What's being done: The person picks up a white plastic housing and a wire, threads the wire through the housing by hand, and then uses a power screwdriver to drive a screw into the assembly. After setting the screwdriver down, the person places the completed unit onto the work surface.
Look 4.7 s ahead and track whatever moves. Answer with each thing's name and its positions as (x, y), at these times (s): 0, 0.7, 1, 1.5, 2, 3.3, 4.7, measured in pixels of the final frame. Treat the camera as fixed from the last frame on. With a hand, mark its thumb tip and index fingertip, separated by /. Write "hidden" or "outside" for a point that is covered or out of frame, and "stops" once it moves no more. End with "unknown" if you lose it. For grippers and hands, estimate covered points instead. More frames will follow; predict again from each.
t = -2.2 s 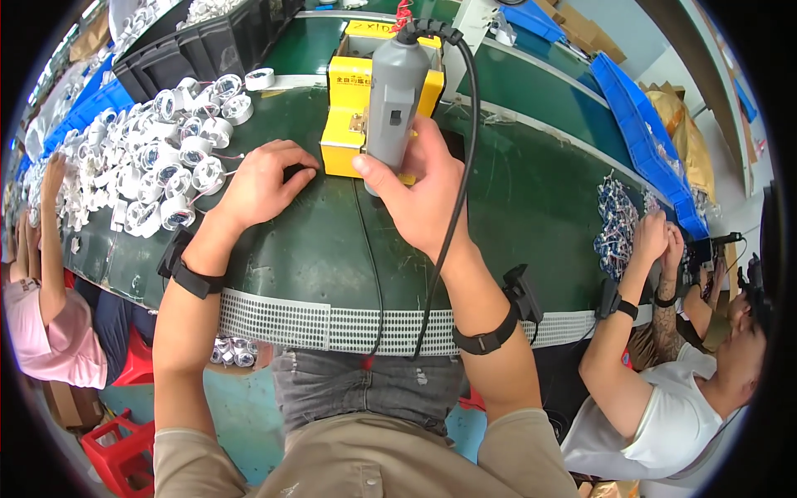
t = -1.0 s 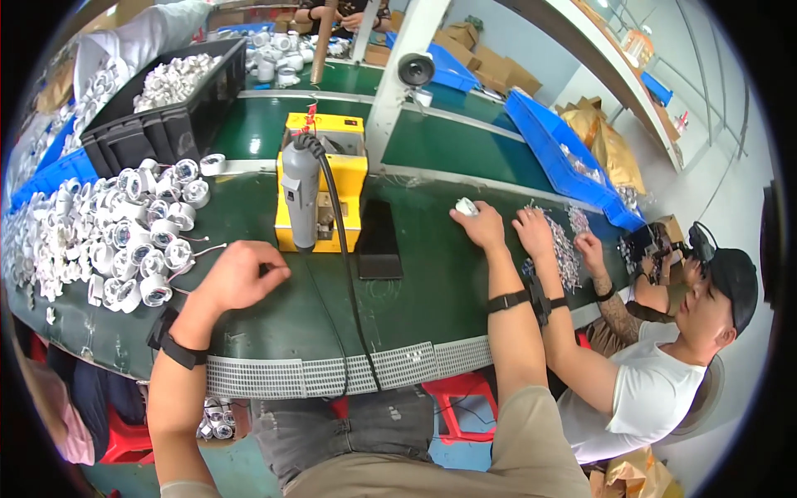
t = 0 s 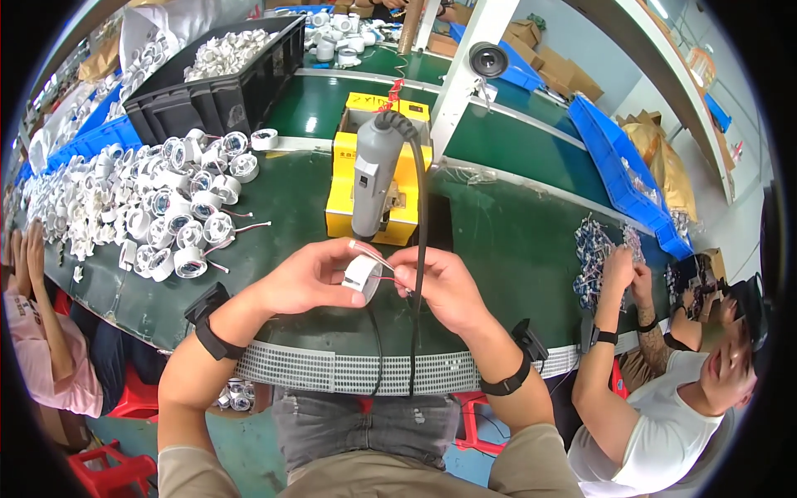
gray power screwdriver: (375, 172) (375, 172) (375, 172) (375, 172) (375, 172) (461, 154) (425, 190)
left hand: (364, 305)/(381, 258) (353, 246)/(384, 250) (356, 251)/(381, 244) (358, 260)/(379, 230) (369, 271)/(390, 238) (369, 268)/(381, 259) (361, 261)/(370, 257)
right hand: (399, 268)/(388, 265) (382, 285)/(388, 281) (394, 280)/(399, 264) (400, 289)/(392, 279) (389, 285)/(393, 266) (415, 163)/(440, 125) (400, 200)/(406, 169)

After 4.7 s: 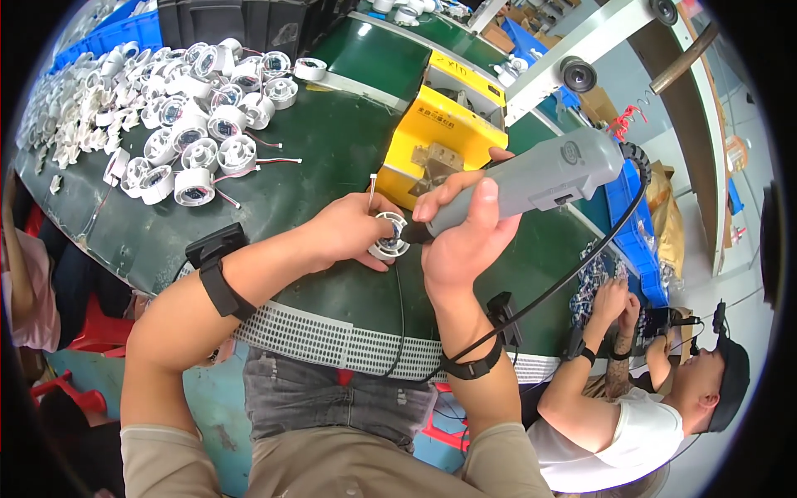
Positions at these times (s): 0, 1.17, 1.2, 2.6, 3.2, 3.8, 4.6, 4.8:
gray power screwdriver: (529, 181) (521, 179) (521, 179) (515, 178) (465, 155) (396, 147) (394, 145) (414, 149)
white round housing with wire: (389, 235) (388, 236) (388, 236) (265, 110) (294, 92) hidden hidden hidden
left hand: (394, 226)/(399, 223) (394, 229)/(396, 221) (394, 229)/(397, 221) (269, 111)/(257, 61) (308, 134)/(312, 105) (312, 157)/(321, 142) (318, 163)/(323, 158) (319, 164)/(323, 162)
right hand: (490, 179)/(492, 148) (471, 183)/(476, 149) (471, 183)/(476, 149) (448, 186)/(463, 153) (418, 184)/(415, 152) (354, 201)/(371, 162) (339, 208)/(372, 164) (353, 205)/(406, 142)

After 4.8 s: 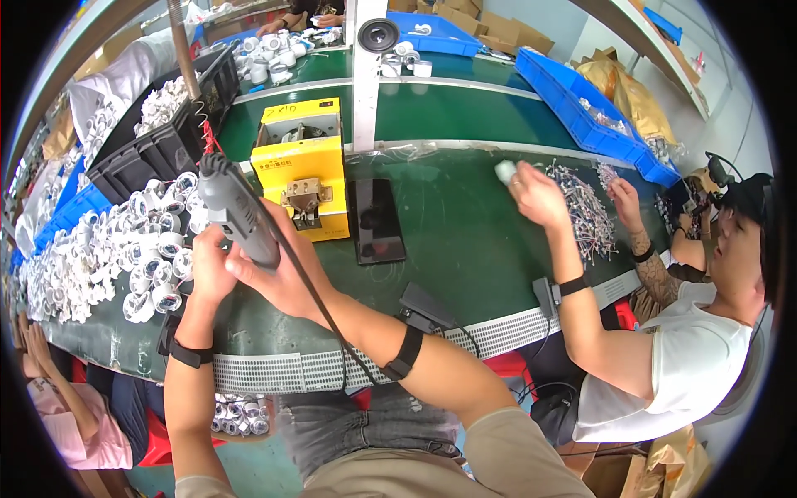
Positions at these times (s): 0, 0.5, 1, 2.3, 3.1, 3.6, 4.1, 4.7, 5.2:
gray power screwdriver: (237, 212) (256, 186) (256, 186) (256, 186) (256, 186) (256, 186) (256, 186) (311, 117) (301, 120)
white round housing with wire: (506, 172) (417, 223) (312, 285) (297, 291) (301, 278) (309, 281) (312, 282) (296, 280) (299, 282)
left hand: (236, 245)/(238, 241) (268, 257)/(272, 254) (305, 279)/(343, 261) (302, 258)/(334, 251) (303, 271)/(324, 237) (308, 279)/(326, 235) (323, 279)/(331, 249) (310, 272)/(324, 255) (310, 276)/(325, 263)
right hand: (231, 269)/(255, 201) (433, 147)/(464, 121) (331, 294)/(336, 272) (319, 280)/(325, 277) (333, 279)/(328, 261) (330, 279)/(338, 259) (335, 258)/(336, 234) (318, 131)/(341, 92) (311, 130)/(325, 105)

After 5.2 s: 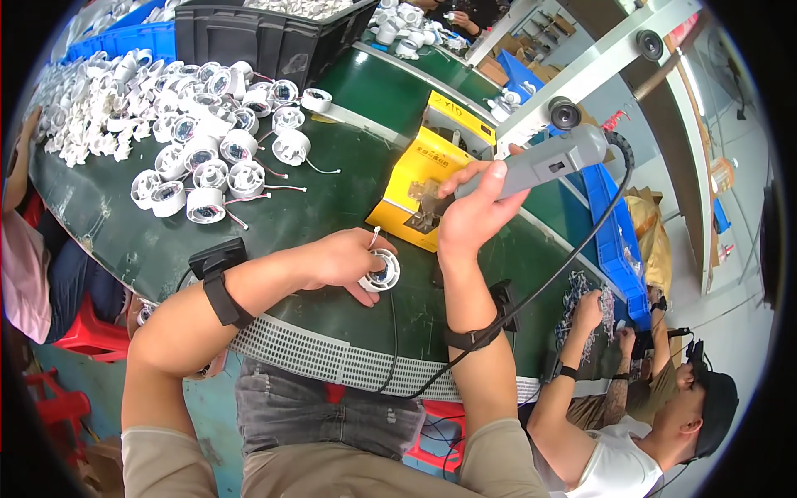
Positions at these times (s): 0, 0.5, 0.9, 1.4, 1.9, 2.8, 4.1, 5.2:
gray power screwdriver: (536, 167) (513, 223) (500, 224) (484, 226) (489, 218) (392, 173) (395, 162) (435, 161)
white round housing with wire: (379, 270) (379, 268) (380, 268) (378, 270) (337, 182) hidden hidden hidden
white round housing with wire: hidden hidden hidden hidden hidden hidden (555, 262) (525, 269)
left hand: (382, 266)/(393, 259) (386, 261)/(393, 261) (388, 261)/(393, 265) (389, 259)/(395, 264) (337, 186)/(345, 153) (334, 213)/(348, 194) (300, 193)/(308, 174) (361, 255)/(367, 256)
right hand: (504, 162)/(513, 145) (484, 225)/(487, 189) unknown

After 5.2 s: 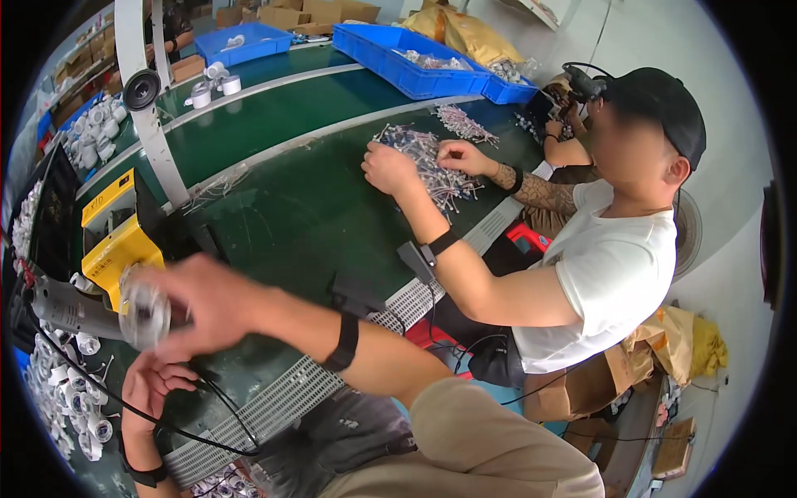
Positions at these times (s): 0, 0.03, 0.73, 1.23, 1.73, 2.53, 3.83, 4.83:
gray power screwdriver: (75, 309) (75, 309) (75, 309) (75, 309) (75, 309) (75, 309) (75, 309) (102, 196)
white round housing with wire: (146, 311) (146, 345) (159, 371) (148, 369) (161, 365) (134, 375) (146, 374) (177, 357)
left hand: (152, 373)/(168, 359) (142, 371)/(159, 355) (134, 369)/(151, 336) (137, 358)/(161, 330) (144, 351)/(163, 321) (120, 380)/(122, 345) (151, 370)/(144, 325) (175, 350)/(183, 334)
right hand: (170, 348)/(141, 283) (175, 373)/(137, 316) (174, 365)/(154, 340) (163, 324)/(162, 324) (171, 351)/(169, 335) (172, 336)/(154, 320) (161, 364)/(146, 341) (103, 222)/(115, 177)

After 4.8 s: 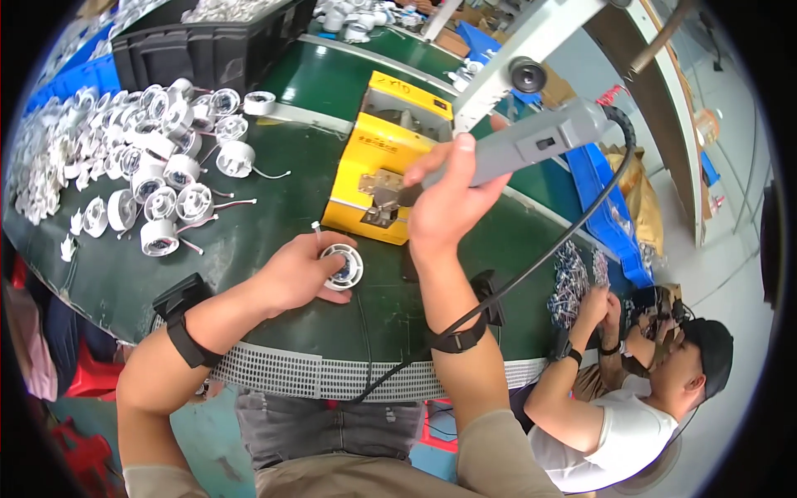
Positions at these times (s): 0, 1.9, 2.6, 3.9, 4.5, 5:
gray power screwdriver: (523, 143) (410, 180) (491, 214) stops
white round housing with wire: hidden (515, 230) (493, 229) (422, 308) (411, 314) (410, 292)
left hand: (345, 260)/(355, 251) (328, 240)/(342, 228) (261, 190)/(253, 186) (324, 282)/(328, 226) (341, 312)/(345, 258) (356, 249)/(385, 256)
right hand: (466, 136)/(489, 117) (321, 222)/(367, 172) (456, 221)/(476, 202) (344, 321)/(379, 260) (375, 282)/(367, 269) (407, 283)/(406, 283)

